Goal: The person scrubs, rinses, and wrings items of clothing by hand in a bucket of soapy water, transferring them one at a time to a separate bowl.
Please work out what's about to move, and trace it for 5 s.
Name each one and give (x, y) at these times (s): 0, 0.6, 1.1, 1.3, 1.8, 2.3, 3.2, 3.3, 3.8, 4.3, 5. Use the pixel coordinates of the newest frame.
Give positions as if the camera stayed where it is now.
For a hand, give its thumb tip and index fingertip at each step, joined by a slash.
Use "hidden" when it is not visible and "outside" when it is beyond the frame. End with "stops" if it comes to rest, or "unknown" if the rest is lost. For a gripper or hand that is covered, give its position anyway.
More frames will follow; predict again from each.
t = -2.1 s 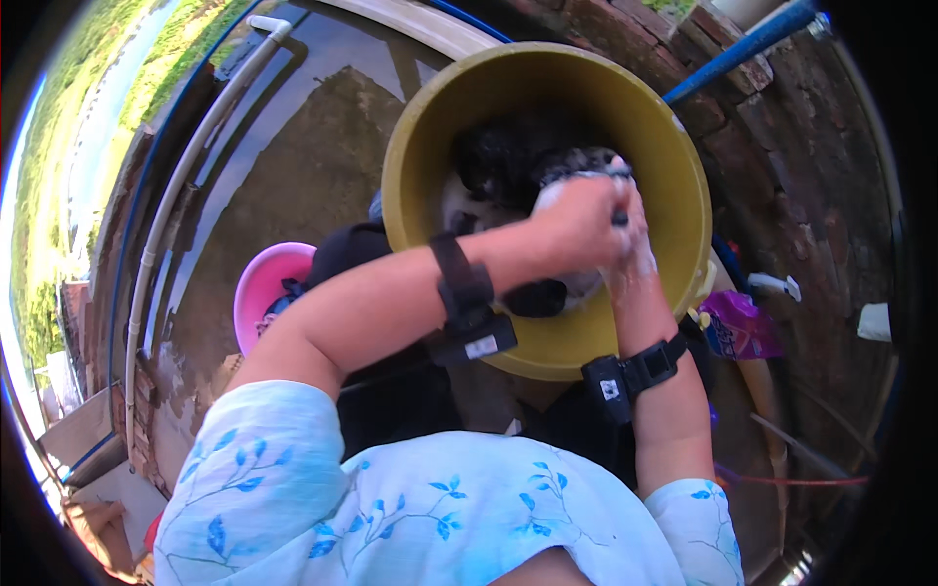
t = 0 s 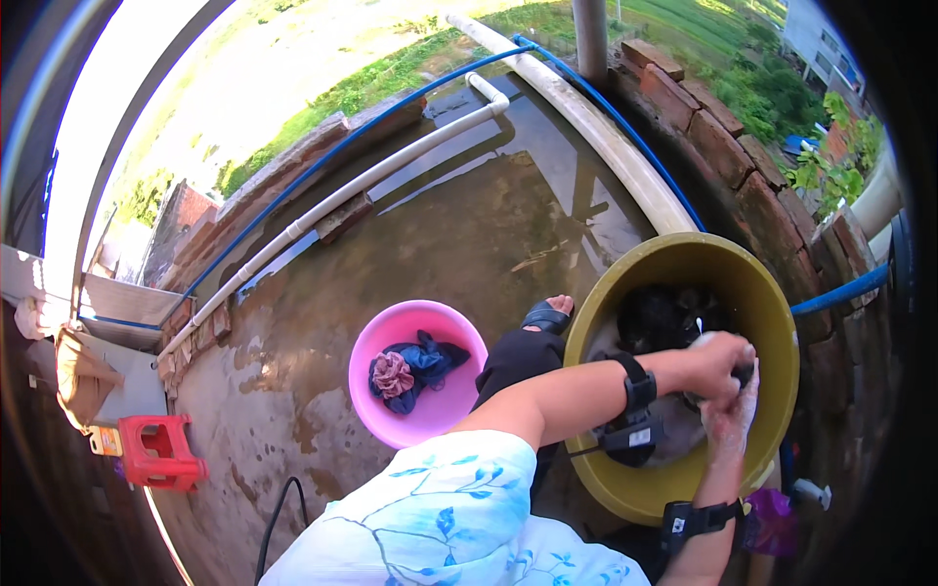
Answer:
black patterned garment: (701, 337) (694, 345) (690, 335) (697, 364) (688, 357) (686, 370) (692, 356) (688, 355) (661, 340) (690, 368) (720, 348)
left hand: (734, 399)/(746, 380) (729, 376)/(726, 363) (720, 369)/(720, 348) (730, 421)/(725, 402) (736, 374)/(729, 360) (731, 413)/(730, 400) (694, 389)/(692, 373) (721, 424)/(726, 413) (711, 365)/(705, 354) (739, 437)/(730, 428) (749, 281)/(747, 301)
right hand: (763, 385)/(751, 369) (740, 373)/(721, 355) (731, 371)/(708, 367) (725, 373)/(714, 366) (746, 363)/(736, 343) (705, 418)/(718, 406) (726, 366)/(715, 357) (725, 377)/(715, 365) (716, 360)/(703, 347) (732, 389)/(717, 369) (750, 358)/(743, 337)

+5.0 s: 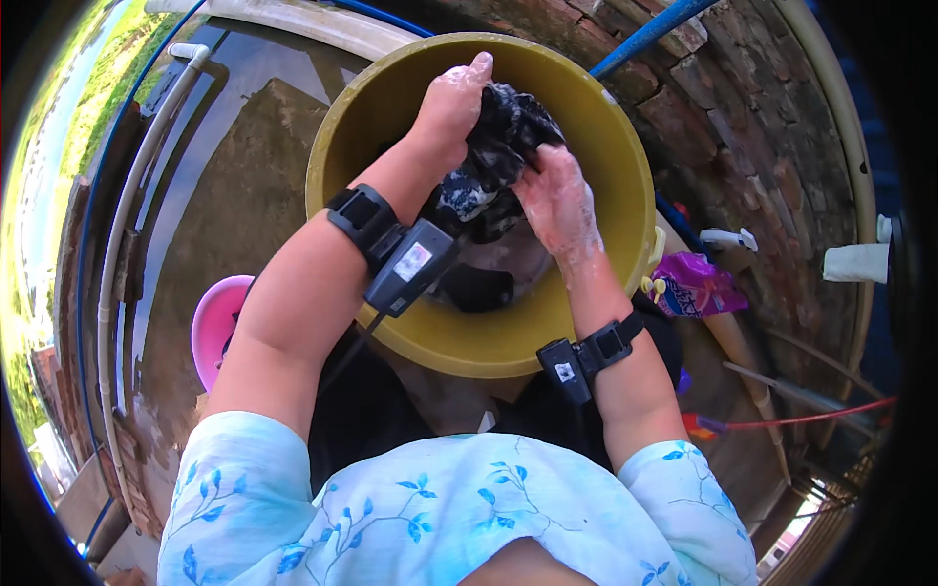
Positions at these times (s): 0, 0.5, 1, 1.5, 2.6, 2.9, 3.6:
black patterned garment: (495, 146) (499, 157) (456, 165) (495, 156) (481, 163) (475, 179) (475, 179)
plain black garment: (475, 289) (475, 289) (475, 289) (475, 289) (475, 289) (473, 295) (551, 140)
left hand: (491, 60)/(503, 82) (490, 155)/(493, 131) (528, 162)/(505, 172) (495, 88)/(504, 98) (459, 108)/(440, 83) (461, 124)/(461, 111) (538, 197)/(536, 152)
right hand: (542, 138)/(520, 122) (537, 155)/(535, 151) (521, 151)/(494, 146) (552, 135)/(536, 126) (497, 215)/(486, 209) (476, 303)/(466, 283) (694, 31)/(677, 19)

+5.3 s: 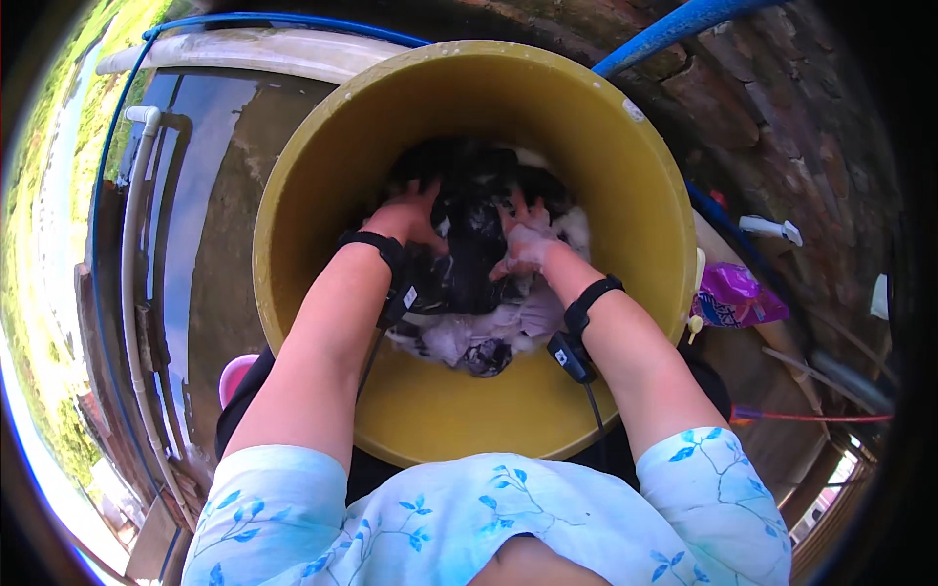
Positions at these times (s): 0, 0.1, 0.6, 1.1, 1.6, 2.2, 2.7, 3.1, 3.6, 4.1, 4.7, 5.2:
plain black garment: (469, 242) (462, 246) (457, 255) (458, 256) (449, 253) (431, 255) (448, 280) (443, 268) (452, 252) (464, 263) (457, 308) (391, 559)
left hand: (436, 248)/(435, 171) (434, 259)/(422, 190) (449, 312)/(428, 271) (444, 326)/(428, 318) (428, 309)/(419, 302) (483, 267)/(480, 234) (525, 297)/(503, 303) (515, 218)/(498, 228) (413, 155)/(401, 156) (505, 216)/(489, 225) (454, 229)/(423, 226) (207, 193)/(256, 163)
right hand: (495, 270)/(493, 192) (496, 278)/(487, 208) (511, 251)/(498, 217) (732, 274)/(719, 273) (681, 289)/(663, 303) (817, 222)/(782, 256) (487, 203)/(445, 214) (514, 208)/(492, 213) (583, 177)/(554, 182) (492, 217)/(462, 220) (504, 181)/(507, 213) (503, 374)/(506, 310)

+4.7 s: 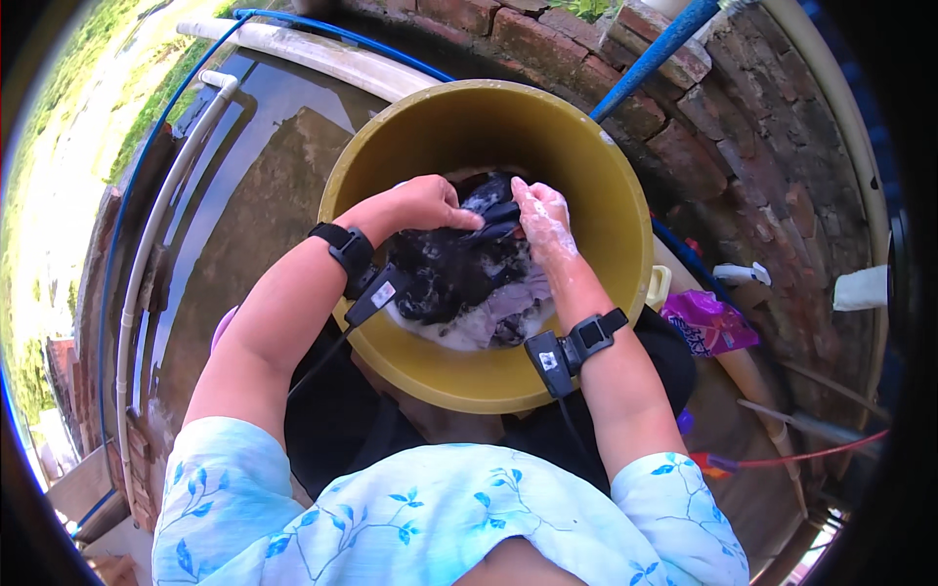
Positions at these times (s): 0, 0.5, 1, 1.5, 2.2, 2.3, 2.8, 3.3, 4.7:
plain black garment: (469, 242) (450, 216) (481, 238) (486, 243) (489, 255) (497, 262) (502, 229) (464, 243) (505, 233)
left hand: (472, 204)/(447, 205) (430, 54)/(444, 56) (443, 153)/(447, 167) (554, 257)/(546, 261) (501, 318)/(510, 314) (478, 263)/(486, 243) (497, 168)/(489, 175) (553, 225)/(540, 231) (495, 207)/(502, 205)
right hand: (512, 176)/(511, 200) (503, 247)/(508, 219) (568, 202)/(538, 194) (548, 243)/(526, 242) (518, 266)/(521, 261) (524, 257)/(520, 252) (571, 194)/(562, 171) (543, 207)/(513, 206) (535, 229)/(541, 206)

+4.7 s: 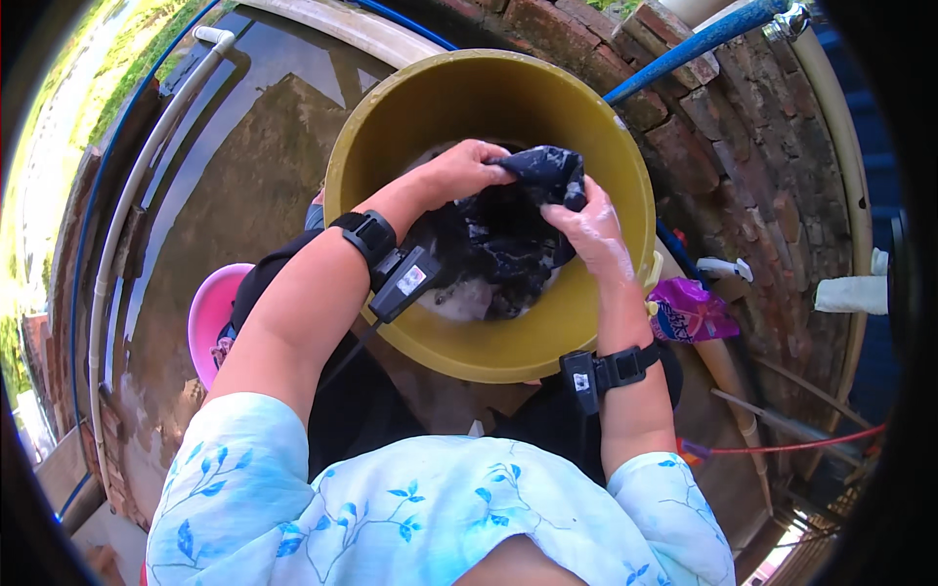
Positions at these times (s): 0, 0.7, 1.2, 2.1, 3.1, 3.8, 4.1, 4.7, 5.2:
plain black garment: (520, 205) (518, 181) (483, 216) (475, 205) (473, 205) (492, 213) (503, 203) (489, 215) (506, 192)
left hand: (514, 178)/(519, 177) (521, 110)/(515, 110) (584, 214)/(556, 218) (569, 205)/(555, 172) (557, 207)/(551, 194) (537, 140)/(521, 162) (495, 182)/(494, 170) (523, 157)/(512, 174) (536, 194)/(529, 163)
right hand: (551, 204)/(557, 183) (595, 140)/(559, 117) (542, 186)/(515, 182) (576, 160)/(542, 170) (565, 174)/(550, 172) (526, 180)/(509, 174) (568, 174)/(553, 161) (530, 181)/(510, 176) (525, 187)/(484, 185)

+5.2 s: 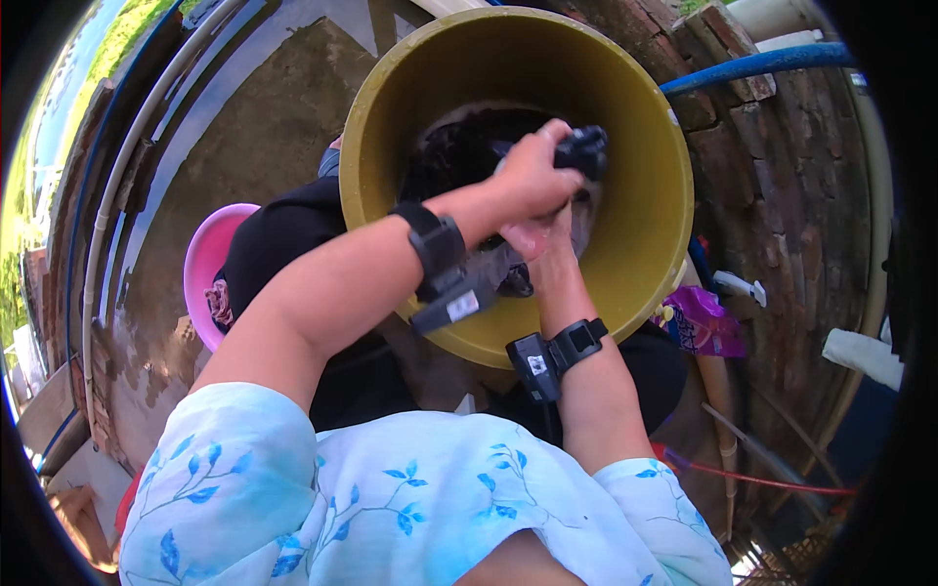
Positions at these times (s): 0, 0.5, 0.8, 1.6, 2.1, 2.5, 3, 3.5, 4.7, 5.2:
plain black garment: (542, 164) (522, 164) (538, 120) (465, 121) stops
pale lavender garment: (514, 259) (514, 259) (514, 259) (484, 259) (561, 236) (638, 168) (590, 168) (582, 145) (586, 147) (556, 169)
left hand: (575, 173)/(572, 138) (558, 170)/(556, 138) (548, 69)/(542, 26) (496, 130)/(506, 105) (549, 232)/(558, 176) (591, 161)/(601, 149) (581, 120)/(587, 108) (617, 120)/(576, 73) (577, 157)/(585, 113) (586, 186)/(572, 147)
right hand: (563, 162)/(518, 153) (559, 172)/(534, 152) (607, 121)/(587, 107) (505, 253)/(508, 240) (596, 213)/(585, 192) (701, 168)/(696, 123) (634, 136)/(602, 119) (614, 126)/(601, 108) (627, 140)/(580, 111) (579, 150)/(561, 141)

